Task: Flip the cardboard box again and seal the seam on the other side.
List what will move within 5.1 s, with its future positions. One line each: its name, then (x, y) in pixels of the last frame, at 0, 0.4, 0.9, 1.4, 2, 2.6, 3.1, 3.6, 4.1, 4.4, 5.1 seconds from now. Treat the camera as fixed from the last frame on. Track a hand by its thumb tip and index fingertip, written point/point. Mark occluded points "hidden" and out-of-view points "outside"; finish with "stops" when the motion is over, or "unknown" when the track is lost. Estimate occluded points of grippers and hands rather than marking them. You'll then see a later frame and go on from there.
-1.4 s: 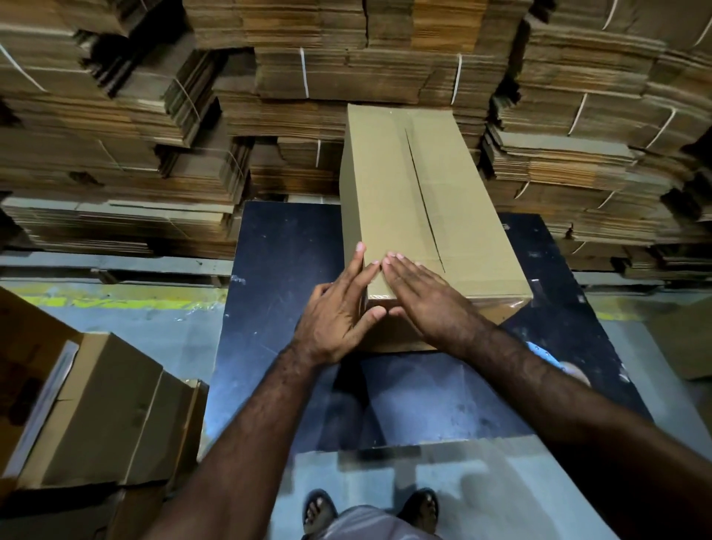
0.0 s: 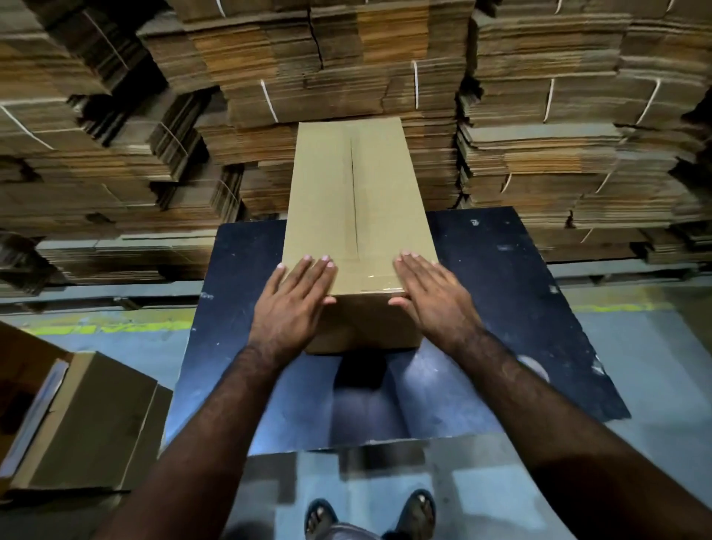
taped brown cardboard box: (356, 232) (366, 231) (375, 225) (381, 225) (369, 228) (364, 232) (361, 291) (374, 285) (373, 286) (384, 282) (414, 290)
left hand: (328, 295)/(328, 264) (441, 289)/(431, 260) (447, 278)/(434, 255) (433, 288)/(417, 262) (416, 310)/(417, 269) (319, 251)/(288, 234) (310, 268)/(273, 268) (327, 254)/(291, 236) (342, 374)/(328, 322) (344, 363)/(313, 302) (371, 382)/(331, 324)
right hand: (392, 296)/(404, 263) (451, 267)/(447, 274) (453, 272)/(452, 277) (464, 290)/(453, 271) (468, 265)/(458, 259) (411, 248)/(437, 223) (411, 267)/(426, 261) (421, 264)/(456, 238) (380, 371)/(402, 317) (423, 358)/(438, 304) (465, 369)/(464, 320)

